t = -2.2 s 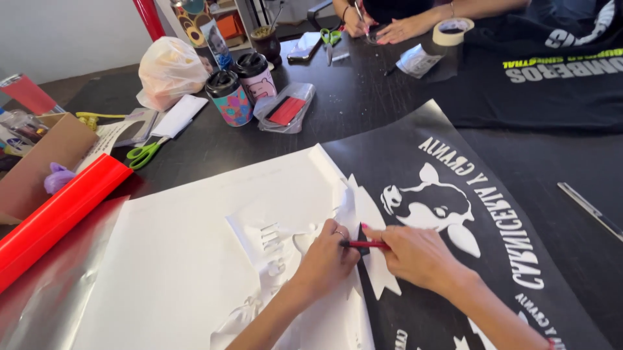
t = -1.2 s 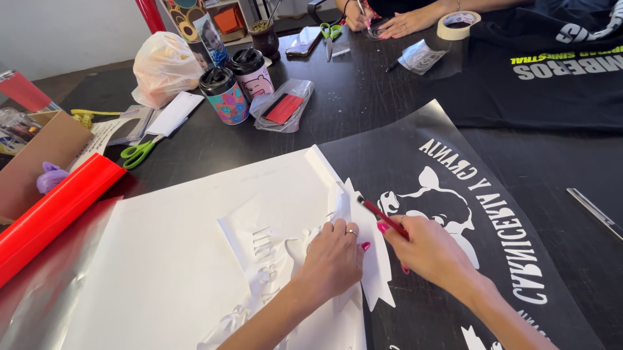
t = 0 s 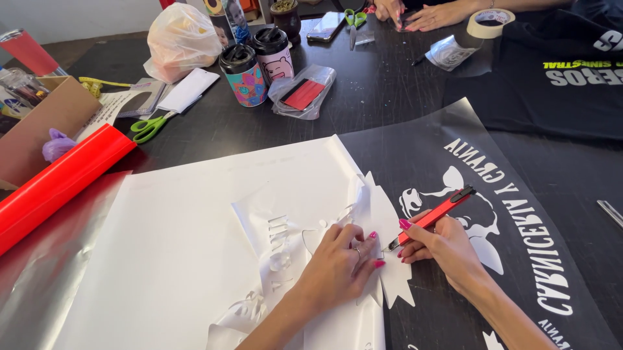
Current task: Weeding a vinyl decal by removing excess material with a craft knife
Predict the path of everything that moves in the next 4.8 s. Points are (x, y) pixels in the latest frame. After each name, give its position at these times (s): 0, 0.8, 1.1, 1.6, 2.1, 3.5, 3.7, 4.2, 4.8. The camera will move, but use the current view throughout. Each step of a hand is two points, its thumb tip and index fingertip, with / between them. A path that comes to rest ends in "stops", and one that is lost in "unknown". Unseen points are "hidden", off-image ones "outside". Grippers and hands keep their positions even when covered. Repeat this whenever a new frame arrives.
red craft knife: (431, 218) (445, 211) (449, 211) (449, 215) (454, 215) (467, 191) (397, 155) (359, 144) (359, 145)
white vinyl sheet with cutouts: (297, 250) (299, 246) (302, 244) (299, 246) (304, 243) (291, 242) (284, 240) (267, 231) (250, 242)
left hand: (379, 262)/(375, 244) (371, 234)/(369, 245) (360, 221)/(350, 240) (354, 225)/(350, 222) (367, 190)/(350, 174) (327, 178)/(328, 163) (339, 171)/(333, 165) (306, 185)/(312, 161) (272, 206)/(289, 178)
right hand: (403, 225)/(404, 230) (415, 205)/(406, 219) (423, 207)/(413, 219) (429, 212)/(422, 226) (433, 213)/(425, 225) (444, 200)/(427, 196) (401, 166)/(401, 174) (358, 143)/(366, 130) (359, 146)/(366, 131)

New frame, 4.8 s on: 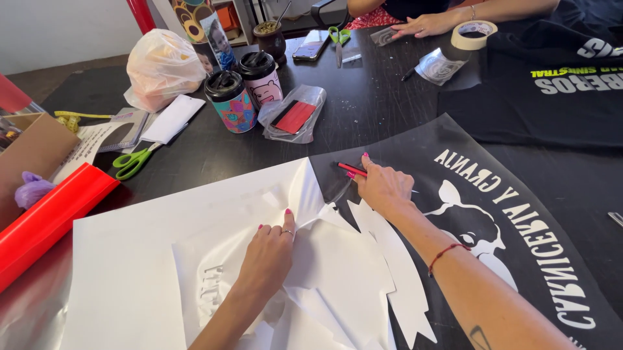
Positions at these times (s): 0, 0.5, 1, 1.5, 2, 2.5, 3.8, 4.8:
red craft knife: (360, 172) (383, 156) outside outside outside outside outside outside
white vinyl sheet with cutouts: (251, 287) (255, 290) (273, 339) (310, 332) (308, 326) (308, 323) (309, 322) (311, 341)
left hand: (272, 244)/(288, 211) (294, 238)/(293, 208) (341, 326)/(338, 337) (446, 344)/(413, 347) outside outside outside outside
right hand: (361, 174)/(366, 156) (386, 167)/(381, 162) outside/(581, 323) outside/(499, 342) outside outside outside outside

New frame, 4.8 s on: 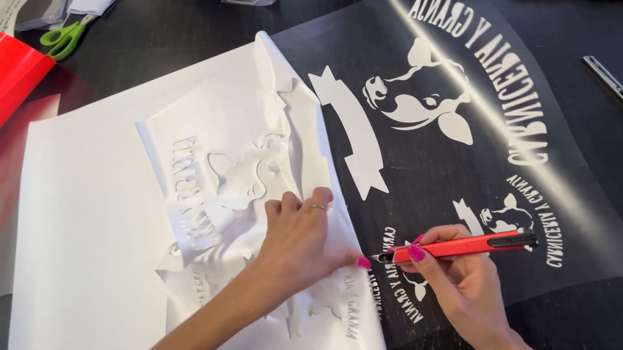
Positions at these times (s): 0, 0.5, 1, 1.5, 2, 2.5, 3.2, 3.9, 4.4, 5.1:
red craft knife: (458, 247) (482, 242) (448, 245) (449, 246) (445, 247) stops
white vinyl sheet with cutouts: (243, 199) (240, 196) (236, 193) stops
left hand: (366, 259)/(327, 207) (356, 261)/(333, 207) (357, 260)/(332, 206) (357, 260)/(332, 206) (357, 259)/(333, 206) (351, 260)/(334, 208) (357, 262)/(332, 206) stops
right hand: (415, 252)/(419, 247) (429, 242)/(432, 235) (405, 245)/(415, 245) (405, 246)/(414, 244) (403, 249)/(413, 244) (405, 246)/(414, 244) (403, 247)/(413, 245) (403, 246)/(411, 242) (405, 246)/(414, 244) (401, 251)/(410, 245)

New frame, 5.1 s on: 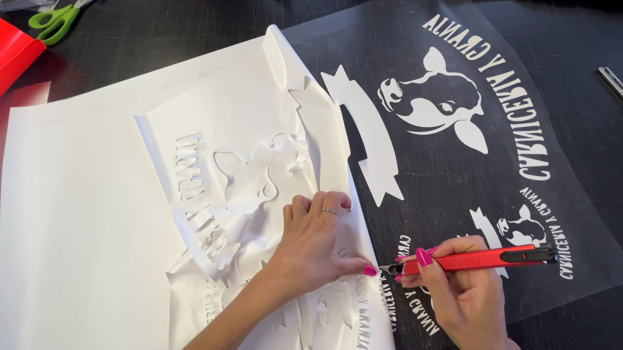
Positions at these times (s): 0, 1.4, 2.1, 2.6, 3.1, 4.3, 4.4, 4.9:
red craft knife: (468, 260) (471, 263) (471, 255) (470, 255) (510, 231) (421, 267) (420, 272) (421, 265)
white vinyl sheet with cutouts: (245, 192) (247, 192) (247, 192) (250, 197) (251, 202) (250, 234) stops
left hand: (375, 271)/(349, 213) (372, 269)/(350, 213) (368, 268)/(351, 213) (372, 273)/(351, 215) (356, 260)/(327, 189) (325, 231)/(306, 240) (320, 244)/(316, 244) (315, 268)/(320, 249)
right hand: (424, 263)/(434, 256) (423, 263)/(434, 258) (429, 255)/(438, 253) (425, 257)/(435, 253) (490, 222)/(460, 201) (426, 267)/(386, 252) (429, 260)/(386, 253) (423, 261)/(383, 244)

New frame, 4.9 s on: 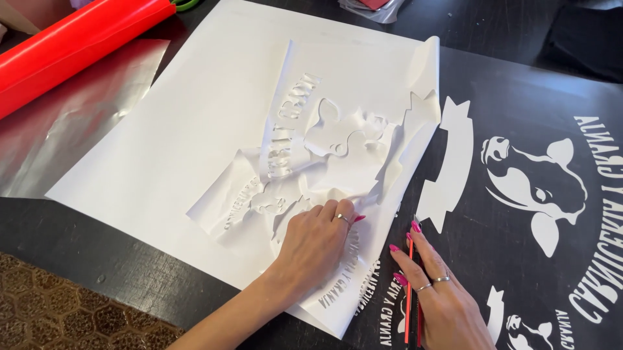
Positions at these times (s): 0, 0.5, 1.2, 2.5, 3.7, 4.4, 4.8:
red craft knife: (413, 290) (411, 290) (457, 291) (473, 278) (457, 255) (458, 256) (463, 254)
white vinyl sheet with cutouts: (307, 165) (304, 166) (305, 167) (322, 151) stops
left hand: (329, 229)/(344, 218) (334, 215)/(340, 214) (349, 208)/(340, 211) (358, 273)/(378, 263) (351, 261)/(355, 260) (348, 264)/(352, 260) (352, 266)/(352, 258)
right hand: (416, 291)/(395, 249) (424, 290)/(394, 249) (430, 275)/(420, 238) (447, 263)/(462, 253) (436, 249)/(433, 252) (435, 250)/(433, 254) (455, 244)/(447, 249)

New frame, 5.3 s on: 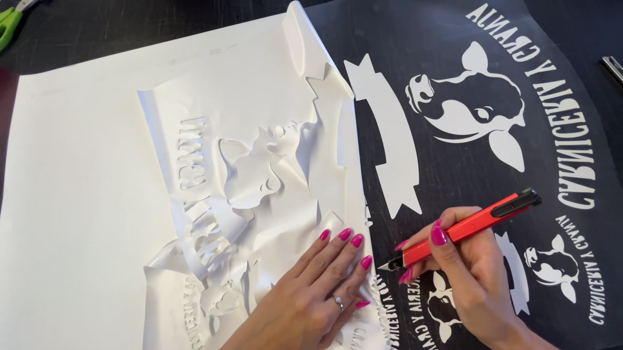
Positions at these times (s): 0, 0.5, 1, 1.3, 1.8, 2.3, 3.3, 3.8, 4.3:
red craft knife: (461, 230) (461, 230) (460, 233) (460, 234) (459, 233) (460, 234) (465, 232) (465, 246) (463, 243)
left hand: (364, 301)/(372, 262) (369, 309)/(368, 267) (368, 308)/(374, 271) (367, 308)/(370, 271) (367, 309)/(370, 272) (365, 310)/(372, 271) (365, 303)/(364, 273) stops
right hand: (433, 231)/(434, 235) (434, 232)/(435, 236) (432, 233)/(437, 239) (431, 236)/(435, 236) (429, 236)/(433, 237) (428, 236)/(433, 239) (438, 231)/(439, 235) (429, 247)/(436, 244) (427, 246)/(434, 244)

